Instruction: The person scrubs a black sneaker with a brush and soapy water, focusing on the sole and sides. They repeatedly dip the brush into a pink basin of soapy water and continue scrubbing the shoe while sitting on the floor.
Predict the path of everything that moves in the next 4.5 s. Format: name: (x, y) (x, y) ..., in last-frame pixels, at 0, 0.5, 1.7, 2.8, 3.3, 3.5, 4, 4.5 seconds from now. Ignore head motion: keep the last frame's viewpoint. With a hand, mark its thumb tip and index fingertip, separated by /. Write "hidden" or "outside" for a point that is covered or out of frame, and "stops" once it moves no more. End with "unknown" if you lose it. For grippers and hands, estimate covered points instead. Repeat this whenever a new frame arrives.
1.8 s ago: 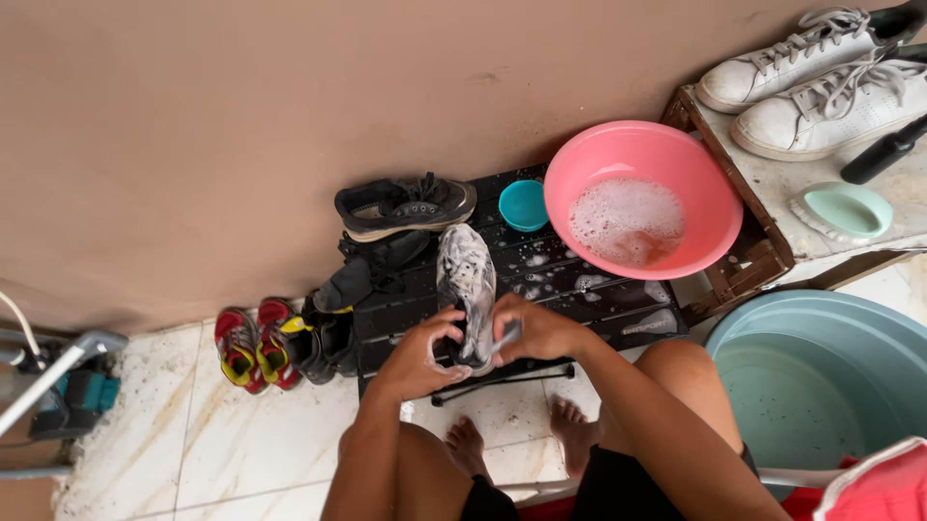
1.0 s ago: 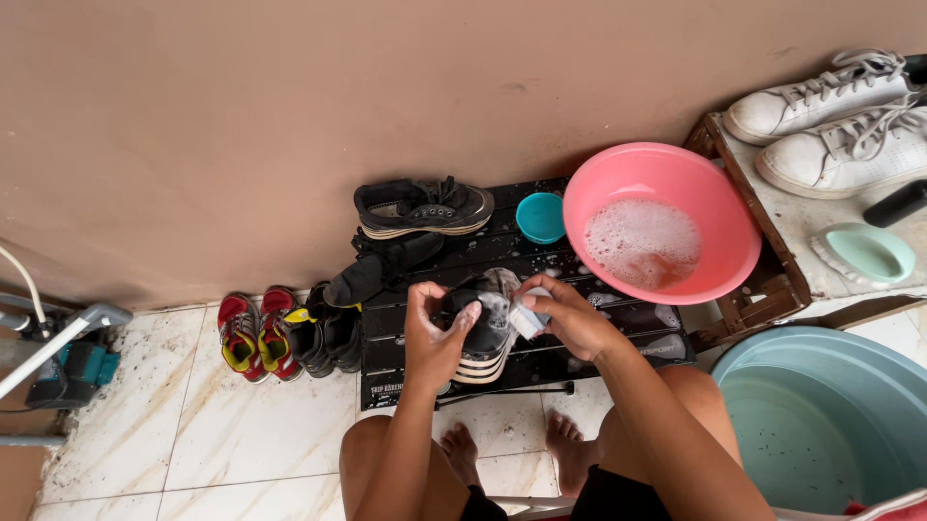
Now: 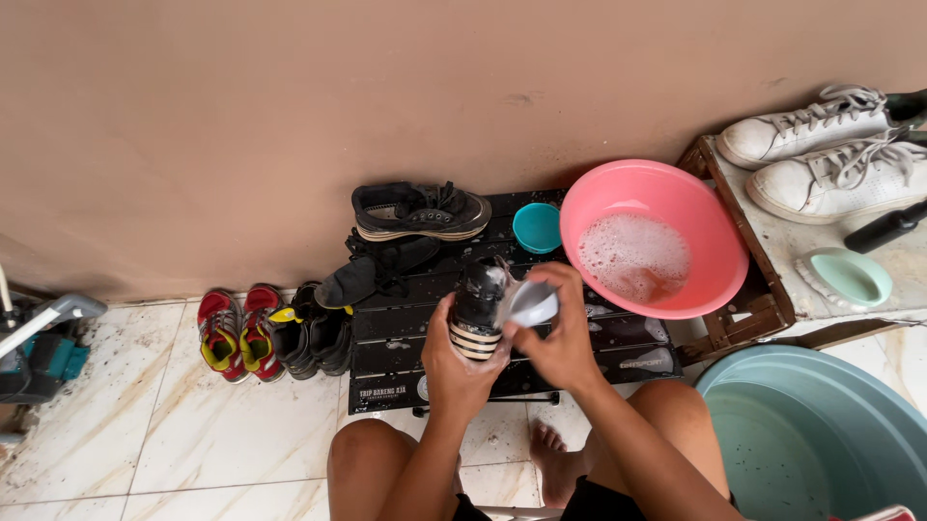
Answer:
soapy black sneaker: (481, 308) (490, 305) (497, 306) (502, 306) (502, 297) (503, 294) (508, 312) (504, 309)
small pale blue scrub brush: (530, 304) (532, 302) (525, 336) (525, 311) (519, 332) (513, 352) (536, 342) (562, 314)
left hand: (510, 341)/(452, 294) (507, 346)/(466, 287) (522, 360)/(483, 290) (515, 367)/(498, 294) (516, 365)/(500, 301) (513, 343)/(502, 302) (531, 355)/(486, 295) (512, 357)/(482, 294)
right hand: (502, 325)/(529, 278) (512, 312)/(541, 296) (510, 357)/(524, 327) (502, 320)/(527, 294) (504, 343)/(517, 322) (500, 370)/(505, 344) (518, 353)/(538, 334) (537, 324)/(569, 309)

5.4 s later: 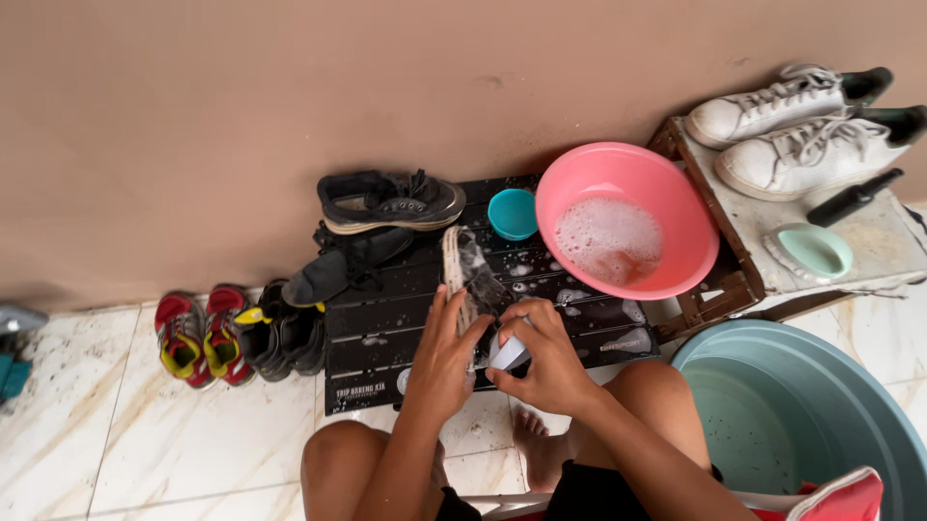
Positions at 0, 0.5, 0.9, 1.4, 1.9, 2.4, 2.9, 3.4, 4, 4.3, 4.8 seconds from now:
soapy black sneaker: (472, 287) (472, 289) (480, 302) (471, 292) (474, 295) (460, 304) (463, 290) (445, 291) (447, 291) (439, 306) (457, 308)
small pale blue scrub brush: (508, 352) (489, 350) (488, 349) (487, 348) (489, 365) (488, 309) (486, 338) (467, 313) (505, 283) (613, 234) (560, 243)
left hand: (469, 366)/(488, 318) (470, 379)/(471, 310) (454, 386)/(471, 314) (461, 379)/(470, 310) (469, 377)/(470, 310) (432, 385)/(448, 312) (480, 370)/(450, 298) (451, 361)/(434, 292) (436, 341)/(423, 281) (426, 313)/(411, 300) (420, 314)/(416, 309)
right hand: (486, 369)/(504, 346) (487, 373)/(484, 347) (594, 260)/(621, 243) (483, 370)/(480, 347) (489, 389)/(489, 369) (476, 321)/(476, 299) (464, 358)/(469, 331) (447, 328)/(464, 313) (484, 290)/(504, 279) (594, 235)/(611, 231) (541, 254)/(563, 230)

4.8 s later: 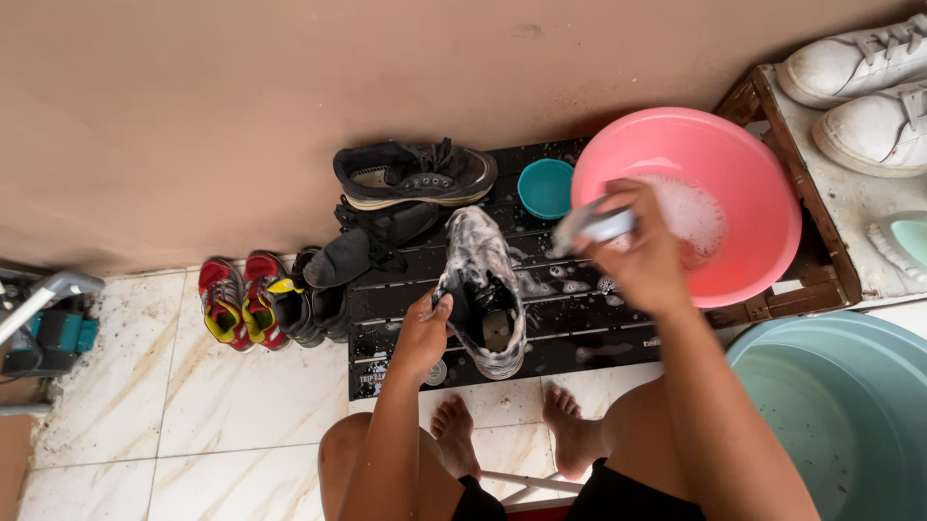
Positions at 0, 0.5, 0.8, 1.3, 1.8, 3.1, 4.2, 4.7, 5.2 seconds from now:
soapy black sneaker: (482, 291) (501, 294) (487, 308) stops
small pale blue scrub brush: (600, 226) (468, 305) (482, 282) (475, 292) (475, 304) (480, 277) (490, 273) (490, 281) (483, 276)
left hand: (442, 299)/(439, 290) (448, 286)/(466, 284) (448, 286)/(457, 278) (445, 280)/(460, 268) (447, 281)/(461, 272) (448, 281)/(466, 273) (445, 282)/(456, 274) (446, 283)/(463, 275) (443, 277)/(454, 270)
right hand: (577, 239)/(605, 209) (466, 337)/(472, 315) (476, 302)/(484, 287) (487, 322)/(484, 320) (480, 339)/(478, 326) (471, 308)/(472, 300) (497, 301)/(502, 285) (497, 307)/(494, 285) (480, 301)/(485, 274)

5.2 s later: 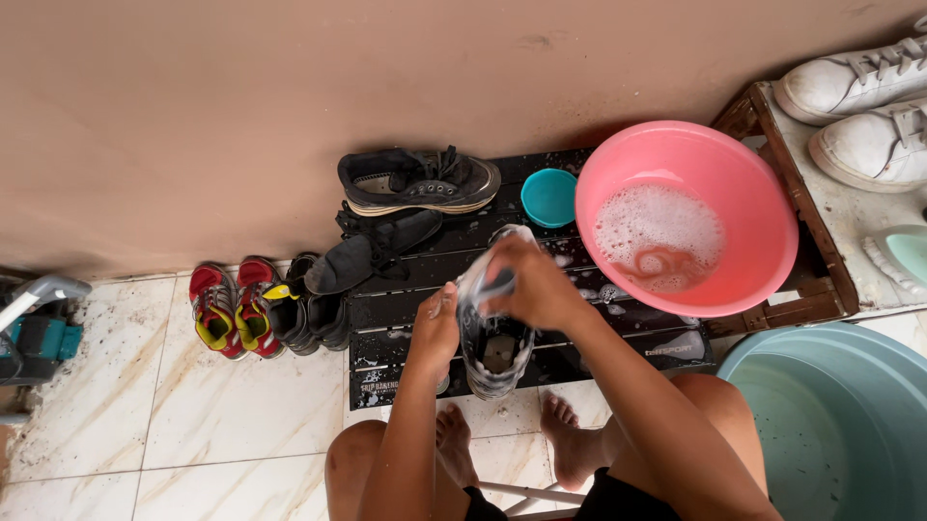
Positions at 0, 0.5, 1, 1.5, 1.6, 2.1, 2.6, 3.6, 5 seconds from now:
soapy black sneaker: (495, 316) (497, 308) (507, 282) (478, 289) (477, 289) (477, 290) (476, 340) (484, 335) (495, 315)
small pale blue scrub brush: (490, 285) (543, 245) (650, 255) (631, 235) (628, 242) (629, 225) (480, 308) (491, 292) (483, 320)
left hand: (448, 286)/(458, 279) (458, 314)/(464, 290) (499, 332)/(493, 314) (421, 295)/(429, 297) (446, 289)/(415, 293) (442, 317)/(429, 284) (447, 293)/(454, 278) (455, 284)/(465, 278) (459, 303)/(470, 273)
right hand: (486, 311)/(491, 284) (525, 262)/(538, 240) (636, 263)/(652, 244) (611, 247)/(632, 220) (608, 257)/(627, 229) (615, 240)/(636, 207) (487, 339)/(466, 304) (499, 316)/(484, 281) (482, 350)/(469, 301)

